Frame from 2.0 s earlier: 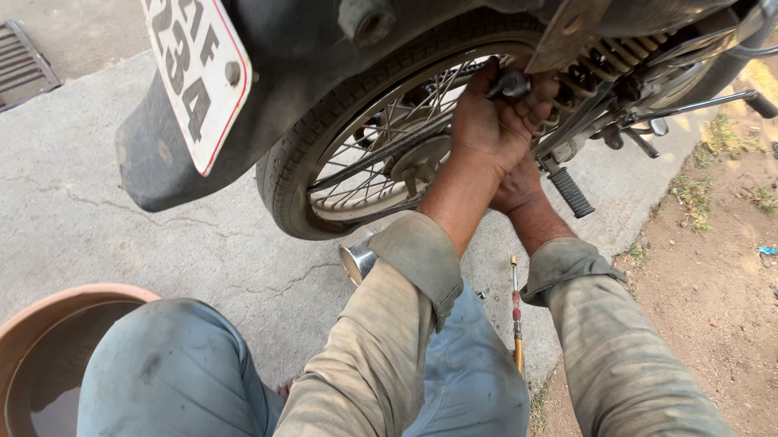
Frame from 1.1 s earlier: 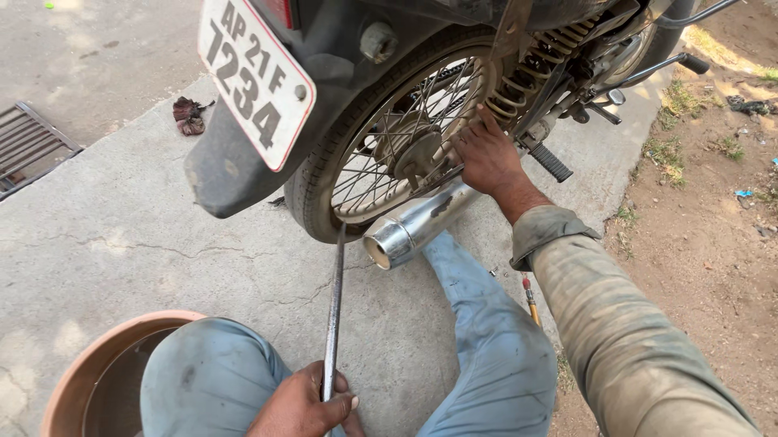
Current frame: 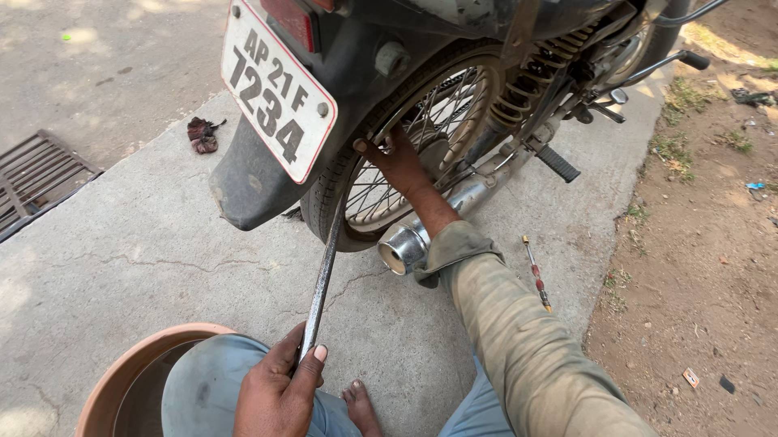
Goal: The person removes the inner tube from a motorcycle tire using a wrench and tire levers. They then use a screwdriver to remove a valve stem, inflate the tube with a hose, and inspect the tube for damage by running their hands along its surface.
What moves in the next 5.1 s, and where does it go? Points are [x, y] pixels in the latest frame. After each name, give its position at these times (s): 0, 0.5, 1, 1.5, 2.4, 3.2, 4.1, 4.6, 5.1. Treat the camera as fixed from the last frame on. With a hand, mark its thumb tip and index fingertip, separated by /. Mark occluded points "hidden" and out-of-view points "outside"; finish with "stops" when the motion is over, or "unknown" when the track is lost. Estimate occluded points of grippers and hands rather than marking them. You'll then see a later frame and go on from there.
steel tire lever with socket end: [325, 274] [330, 269] [333, 260] [412, 239] [343, 306] [265, 367] [349, 260] [316, 270] [344, 266]
dark tire lever with loop handle: [447, 183] [447, 183] [447, 183] [447, 183] [437, 178] [430, 344] [456, 370] stops
spoked motorcycle rear wheel with tire: [404, 146] [404, 146] [404, 146] [404, 146] [404, 146] [404, 146] [409, 149] [397, 150] [382, 153]
left hand: [323, 343]/[307, 325] [334, 327]/[320, 303] [338, 316]/[317, 282] [470, 257]/[482, 259] [357, 362]/[370, 371] [276, 431]/[266, 413] [346, 333]/[327, 311] [314, 329]/[301, 308] [367, 310]/[358, 297]
right hand: [356, 145]/[381, 110] [347, 151]/[367, 115] [339, 153]/[362, 122] [444, 140]/[442, 131] [438, 171]/[448, 150] [382, 388]/[385, 383] [402, 103]/[405, 110] [346, 149]/[353, 140] [334, 154]/[352, 143]

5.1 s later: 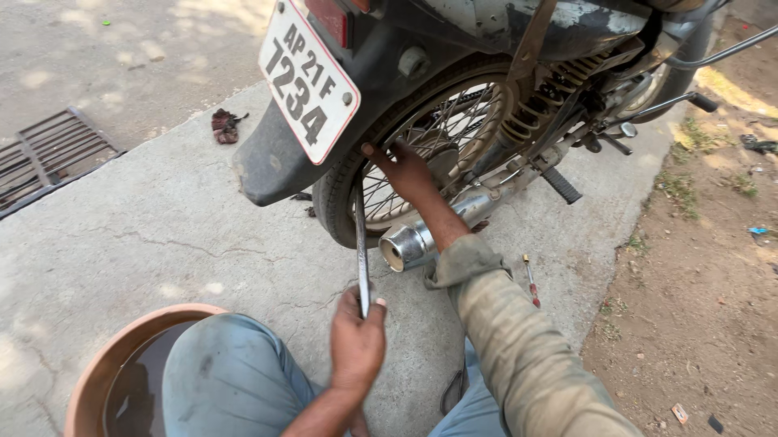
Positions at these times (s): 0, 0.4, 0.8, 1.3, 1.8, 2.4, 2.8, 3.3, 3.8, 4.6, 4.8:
steel tire lever with socket end: [362, 257] [419, 214] [445, 175] [460, 157] [441, 133] [434, 153] [430, 199] [442, 192] [488, 193] [458, 130] [434, 137]
spoked motorcycle rear wheel with tire: [416, 148] [416, 148] [416, 148] [414, 150] [398, 156] [408, 157] [410, 160] [435, 155] [429, 155] [418, 161] [414, 166]
left hand: [380, 301]/[372, 289] [496, 278]/[497, 279] [350, 215]/[328, 216] [342, 195]/[323, 174] [372, 175]/[344, 148] [376, 166]/[363, 140] [374, 188]/[352, 164] [369, 213]/[336, 182] [367, 206]/[334, 178] [373, 180]/[358, 151] [375, 175]/[360, 142]
right hand: [364, 151]/[380, 143] [443, 246]/[455, 240] [483, 178]/[491, 177] [506, 156]/[511, 146] [497, 149]/[495, 117] [471, 170]/[492, 163] [453, 235]/[464, 225] [479, 202]/[503, 209] [542, 204]/[542, 181] [502, 133]/[523, 118] [483, 144]/[500, 143]

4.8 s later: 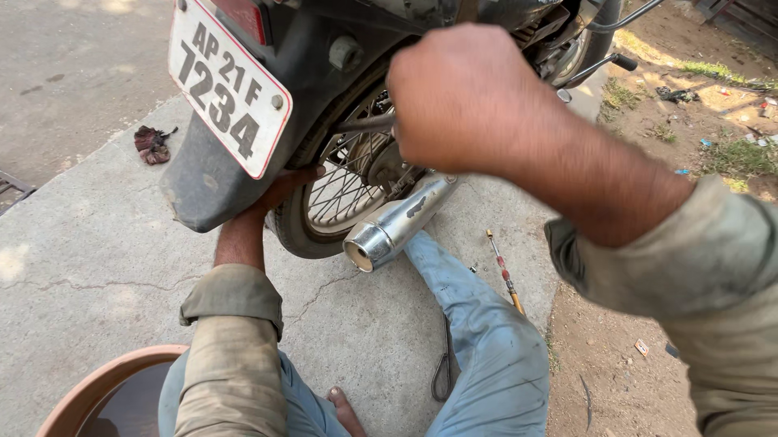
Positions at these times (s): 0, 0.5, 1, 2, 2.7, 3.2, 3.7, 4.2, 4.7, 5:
steel tire lever with socket end: [374, 123] [399, 180] [389, 177] [412, 111] [408, 174] [400, 175] [432, 164] [480, 119] [416, 83] [411, 104]
spoked motorcycle rear wheel with tire: [362, 155] [373, 142] [369, 147] [369, 150] [368, 147] [368, 151] [365, 145] [375, 150] [363, 144] [369, 153]
left hand: [323, 173]/[301, 140] [330, 176]/[299, 159] [317, 234]/[271, 202] [323, 187]/[296, 165] [321, 184]/[299, 150] [331, 196]/[279, 167] [320, 227]/[272, 206] [341, 152]/[317, 131] [334, 149]/[309, 132] [335, 136]/[305, 97]
right hand: [426, 122]/[444, 117] [435, 215]/[439, 203] [438, 174]/[458, 168] [465, 113]/[478, 88] [446, 209]/[456, 195] [432, 196]/[442, 194] [488, 159]/[492, 145] [538, 137]/[560, 118] [462, 91]/[469, 80] [405, 59]/[400, 45]

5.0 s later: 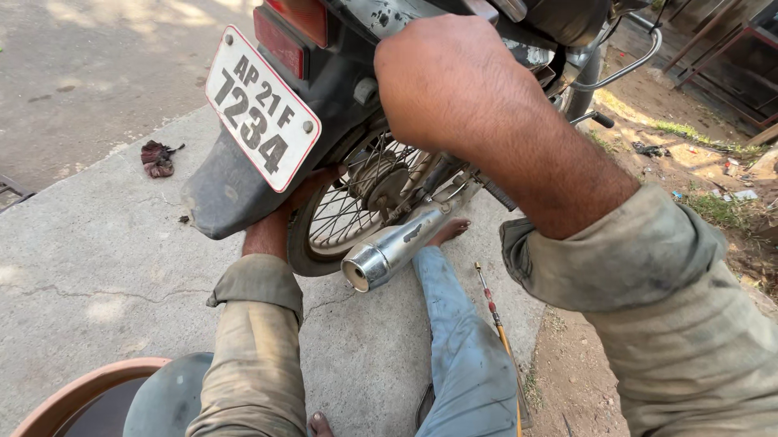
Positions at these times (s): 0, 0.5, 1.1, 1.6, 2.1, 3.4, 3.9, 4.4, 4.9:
steel tire lever with socket end: [424, 140] [414, 166] [410, 217] [407, 336] [401, 355] stops
spoked motorcycle rear wheel with tire: [371, 180] [371, 181] [384, 183] [396, 161] [377, 176] [360, 177] [357, 176] [364, 174] [373, 179]
left hand: [342, 161]/[318, 122] [338, 164]/[314, 123] [341, 184]/[310, 153] [388, 145]/[345, 109] [401, 87]/[363, 78] [316, 246]/[301, 259] [313, 245]/[297, 281] [323, 268]/[293, 288] [327, 267]/[299, 285]
right hand: [419, 100]/[415, 88] [438, 179]/[446, 176] [419, 254]/[428, 250] [387, 316]/[391, 325] [342, 279]/[357, 240] [330, 272]/[329, 252] [323, 277]/[322, 255] [326, 281]/[322, 264] [322, 277]/[317, 258]

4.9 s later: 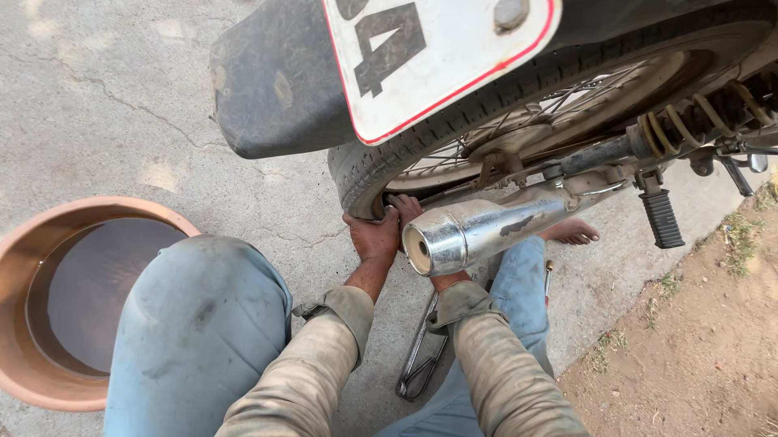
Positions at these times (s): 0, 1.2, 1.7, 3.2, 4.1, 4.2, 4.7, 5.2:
spoked motorcycle rear wheel with tire: [498, 127] [500, 131] [498, 130] [510, 127] [525, 120] [516, 123] [503, 113] [514, 135]
black rubber inner tube: [391, 199] [392, 201] [388, 201] [401, 206] [429, 182] [424, 182] [414, 201] [402, 215]
left hand: [395, 208]/[357, 211] [394, 209]/[355, 211] [391, 209]/[352, 210] [385, 225]/[329, 173] [424, 175]/[379, 119] [407, 183]/[355, 132] [383, 187]/[328, 134] [421, 180]/[367, 117]
right hand: [384, 215]/[389, 192] [396, 204]/[396, 202] [392, 206]/[392, 196] [438, 246]/[442, 235] [412, 212]/[420, 205] [416, 211]/[423, 206] [431, 286]/[442, 290] [429, 265]/[420, 251]

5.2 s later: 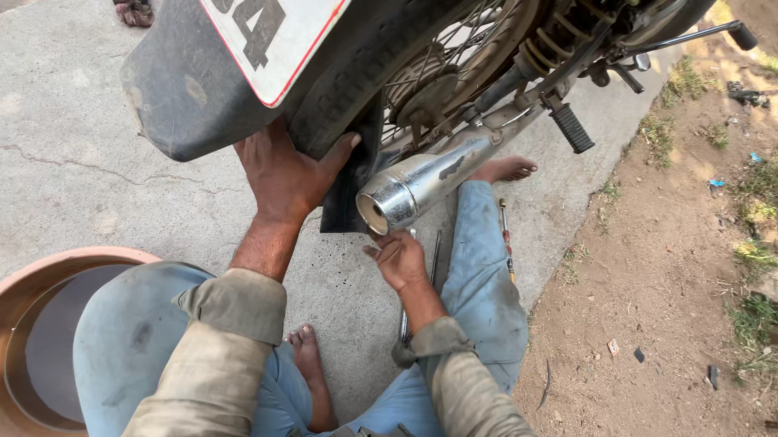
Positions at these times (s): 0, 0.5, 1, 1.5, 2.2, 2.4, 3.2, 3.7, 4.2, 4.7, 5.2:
spoked motorcycle rear wheel with tire: [413, 79] [423, 81] [410, 83] [417, 85] [408, 87] [416, 84] [412, 108] [418, 90] [405, 81] [425, 89] [397, 129]
black rubber inner tube: [350, 188] [360, 176] [366, 216] [418, 235] [468, 216] [468, 209] [442, 299] [457, 240] [458, 218] [466, 199] [483, 163]
left hand: [349, 141]/[282, 93] [329, 171]/[273, 132] [328, 161]/[266, 112] [419, 103]/[366, 22] [334, 177]/[268, 126] [335, 179]/[255, 134] [346, 135]/[295, 94] [338, 147]/[279, 119] [368, 68]/[293, 38] [314, 211]/[301, 209] [346, 168]/[331, 194]
right hand: [389, 229]/[379, 219] [384, 172]/[380, 178] [407, 252]/[414, 262] [397, 281]/[392, 281] [332, 262]/[342, 227] [355, 221]/[375, 195] [397, 341]/[404, 323] [352, 247]/[374, 218] [353, 221]/[357, 212] [379, 223]/[381, 216] [359, 186]/[363, 164]

